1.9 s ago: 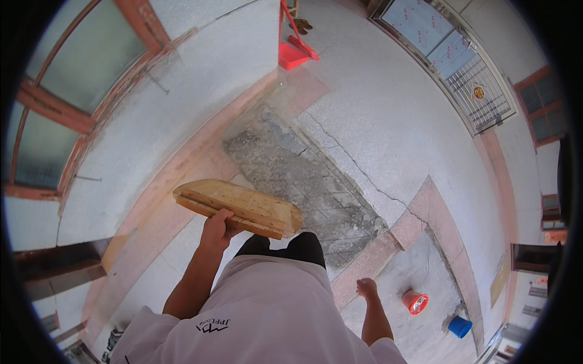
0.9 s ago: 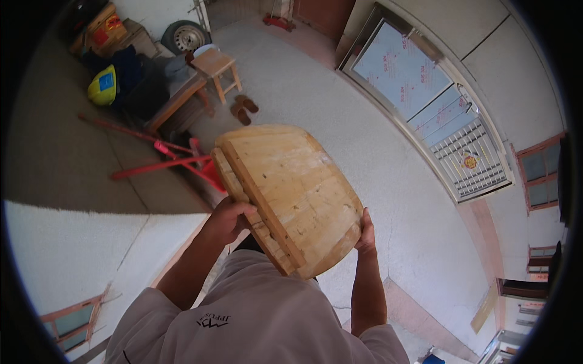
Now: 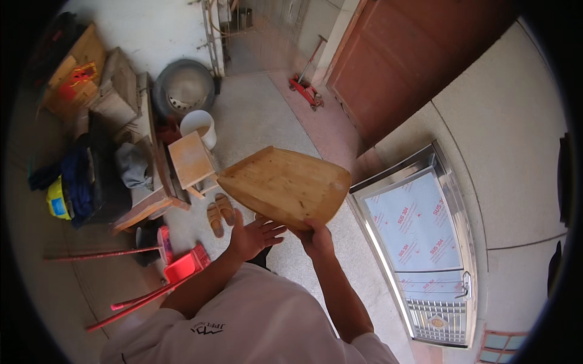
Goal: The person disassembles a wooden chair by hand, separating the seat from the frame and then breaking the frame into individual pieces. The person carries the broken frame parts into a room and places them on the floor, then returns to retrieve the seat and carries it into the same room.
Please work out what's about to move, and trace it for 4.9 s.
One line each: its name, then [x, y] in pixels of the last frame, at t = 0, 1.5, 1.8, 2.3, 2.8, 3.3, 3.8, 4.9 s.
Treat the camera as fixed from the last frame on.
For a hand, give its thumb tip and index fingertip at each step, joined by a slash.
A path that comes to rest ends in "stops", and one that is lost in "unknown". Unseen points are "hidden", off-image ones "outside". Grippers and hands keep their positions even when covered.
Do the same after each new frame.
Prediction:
wooden chair seat: [285, 186] [279, 80] [263, 92] [244, 118] [213, 139] [197, 123] [184, 128] [187, 128]
narrow wooden strip: [244, 161] [281, 70] [250, 83] [226, 109] [198, 128] [186, 113] [186, 115] [197, 118]
metal jack handle with red grip: [312, 58] [312, 58] [308, 67] [310, 74] [244, 81] [218, 99] [216, 109] [226, 119]
left hand: [240, 208]/[271, 210] [275, 81]/[277, 87] [272, 93]/[270, 99] [254, 118]/[252, 125] [221, 141]/[222, 144] [205, 124]/[206, 128] [183, 133]/[188, 140] [179, 128]/[174, 139]
right hand: [309, 220]/[304, 211] [316, 83]/[315, 86] [323, 65]/[319, 63] [327, 70]/[328, 68] [276, 64]/[281, 65] [241, 80]/[246, 79] [248, 100]/[256, 102] [257, 127]/[268, 136]

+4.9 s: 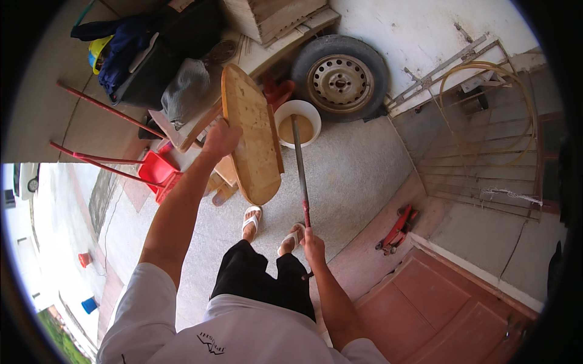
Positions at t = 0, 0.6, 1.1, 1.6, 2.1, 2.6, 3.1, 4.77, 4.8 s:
wooden chair seat: [251, 134] [249, 130] [249, 129] [240, 136] [240, 135] [235, 140] [236, 143] [375, 164] [378, 166]
narrow wooden strip: [276, 138] [272, 139] [273, 140] [272, 140] [344, 153] [375, 159] stops
metal jack handle with red grip: [302, 177] [283, 171] [331, 120] [291, 173] [301, 179] [316, 202] [346, 296] [429, 239] [429, 237]
left hand: [236, 127]/[228, 125] [238, 110]/[233, 110] [238, 110]/[236, 110] [217, 119]/[219, 116] [219, 115]/[218, 113] [209, 129]/[208, 120] [214, 138]/[210, 132] [370, 167]/[360, 168] [374, 171]/[364, 171]
right hand: [308, 227]/[302, 243] [290, 212]/[288, 225] [306, 186]/[300, 193] [299, 216]/[297, 227] [295, 200]/[292, 214] [310, 238]/[306, 252] [341, 323]/[342, 322] [441, 244]/[439, 244] [441, 245]/[439, 244]

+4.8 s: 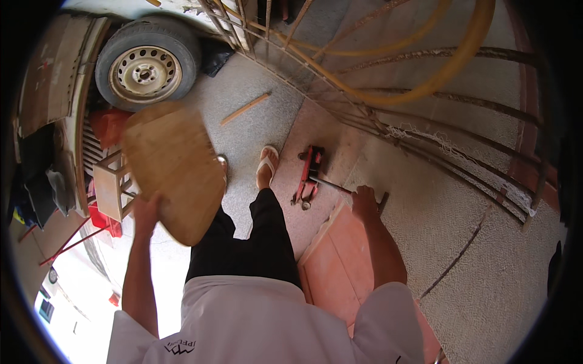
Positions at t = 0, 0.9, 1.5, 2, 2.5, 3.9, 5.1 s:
wooden chair seat: [173, 171] [206, 146] [195, 153] [187, 153] [189, 156] [189, 85] [189, 85]
narrow wooden strip: [245, 108] [245, 108] [245, 108] [248, 112] [252, 127] [283, 193] [101, 321]
metal jack handle with red grip: [341, 188] [344, 148] [344, 148] [344, 148] [344, 148] [344, 148] hidden
left hand: [156, 193]/[156, 191] [198, 164]/[193, 162] [189, 163]/[189, 168] [190, 169]/[190, 168] [184, 174]/[184, 175] [201, 199]/[200, 199] [220, 303]/[220, 299]
right hand: [357, 200]/[357, 198] [369, 175]/[373, 171] [285, 175]/[289, 172] [245, 116]/[245, 122] [255, 130]/[255, 135] [287, 197]/[286, 199] [109, 329]/[109, 324]

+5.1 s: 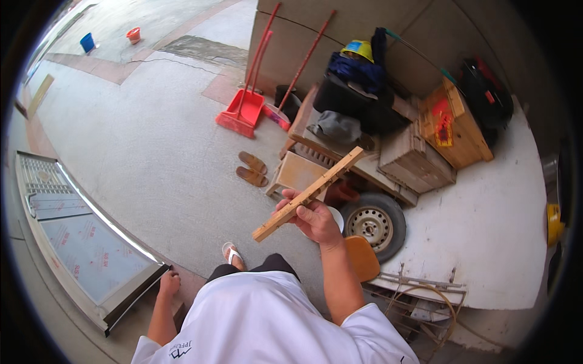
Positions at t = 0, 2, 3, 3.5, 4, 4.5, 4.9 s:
narrow wooden strip: [308, 194] outside outside outside outside outside outside
left hand: [177, 277]/[179, 274] [139, 65]/[138, 69] [189, 9]/[187, 12] outside outside outside outside
right hand: [301, 208]/[285, 193] outside outside outside outside outside outside

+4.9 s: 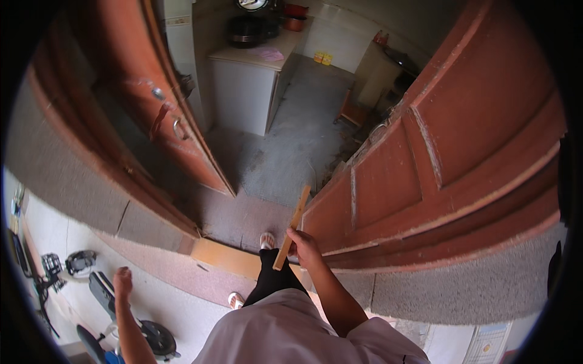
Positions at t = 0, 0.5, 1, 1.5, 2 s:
narrow wooden strip: [291, 227] [298, 153] [317, 138] [365, 147] [401, 158]
left hand: [131, 275]/[132, 274] [238, 200]/[236, 198] [239, 156]/[238, 158] [272, 115]/[270, 116] [296, 106]/[293, 106]
right hand: [290, 228]/[286, 236] [302, 142]/[298, 151] [322, 124]/[317, 130] [371, 132]/[363, 133] [350, 155]/[347, 162]

